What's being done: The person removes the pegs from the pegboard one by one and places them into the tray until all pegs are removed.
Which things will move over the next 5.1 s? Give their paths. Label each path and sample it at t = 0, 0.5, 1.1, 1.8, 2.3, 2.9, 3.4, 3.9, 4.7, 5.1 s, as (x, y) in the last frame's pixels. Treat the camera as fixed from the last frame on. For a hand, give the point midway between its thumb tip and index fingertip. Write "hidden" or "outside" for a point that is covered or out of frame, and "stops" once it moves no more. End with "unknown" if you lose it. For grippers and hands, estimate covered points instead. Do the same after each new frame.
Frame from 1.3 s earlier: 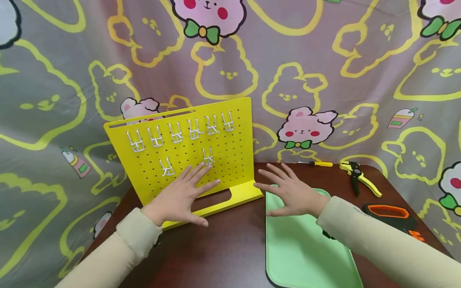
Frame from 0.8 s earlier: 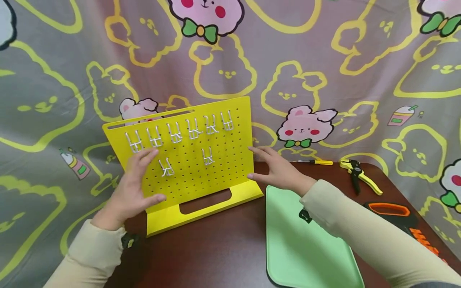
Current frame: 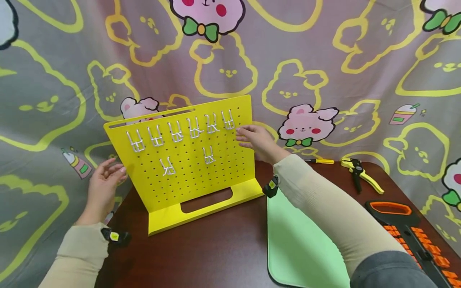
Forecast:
white metal peg hook: (228, 122) (228, 121) (228, 120) (265, 142) (282, 176) (278, 190) stops
right hand: (237, 128) (226, 123) (226, 125) (265, 153) (284, 185) (281, 199) (279, 199) (262, 172) (223, 130) (215, 127)

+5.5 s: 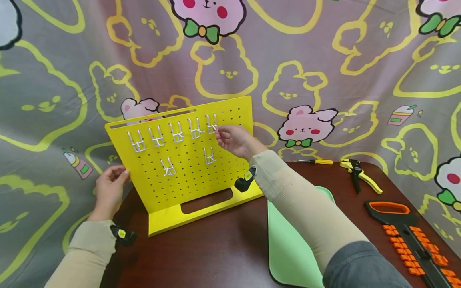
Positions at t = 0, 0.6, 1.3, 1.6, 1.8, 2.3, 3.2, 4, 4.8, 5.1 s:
white metal peg hook: (212, 126) (217, 128) (275, 150) (290, 166) (294, 175) (291, 190) stops
right hand: (216, 128) (220, 133) (278, 158) (291, 173) (297, 182) (298, 194) (284, 182) (233, 146) (204, 132) (203, 128)

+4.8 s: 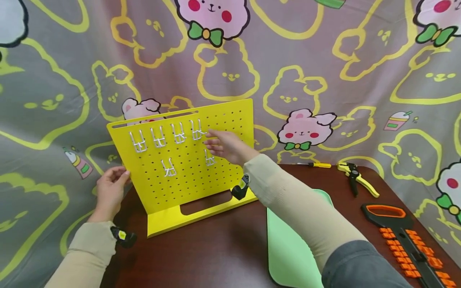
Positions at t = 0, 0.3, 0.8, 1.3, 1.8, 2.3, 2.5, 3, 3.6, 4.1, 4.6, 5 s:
white metal peg hook: (197, 132) (197, 132) (197, 129) (228, 132) (265, 141) (292, 161) (298, 170) (302, 184) (300, 191) (299, 193) stops
right hand: (206, 134) (205, 129) (201, 135) (229, 143) (267, 151) (293, 171) (299, 180) (304, 196) (304, 200) (301, 203) (297, 194) (275, 172)

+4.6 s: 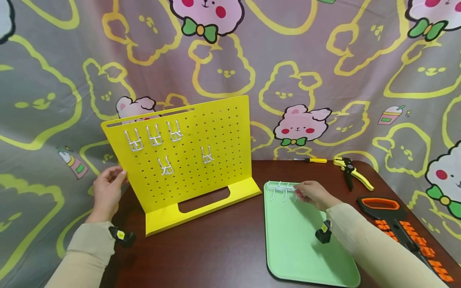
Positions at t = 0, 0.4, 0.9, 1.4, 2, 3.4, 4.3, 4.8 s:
white metal peg hook: (175, 134) (175, 134) (175, 134) (175, 134) (176, 134) (256, 134) (310, 171) (309, 181)
right hand: (294, 189) (272, 168) (238, 147) (202, 136) (179, 135) (259, 146) (312, 182) (310, 194)

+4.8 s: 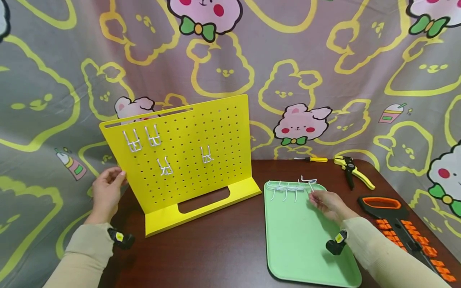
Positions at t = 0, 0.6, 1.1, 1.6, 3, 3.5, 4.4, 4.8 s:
right hand: (310, 194) (306, 196) (307, 197) (303, 187) (211, 136) (176, 139) (149, 145) (150, 149)

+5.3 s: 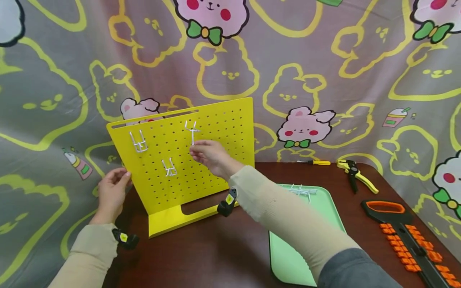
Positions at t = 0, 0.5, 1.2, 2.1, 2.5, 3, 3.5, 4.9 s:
white metal peg hook: (192, 131) (243, 133) (296, 151) (321, 185) (319, 191) (319, 192) (318, 192) hidden
right hand: (190, 146) (242, 146) (295, 164) (320, 198) (320, 200) (320, 198) (299, 169) (203, 138)

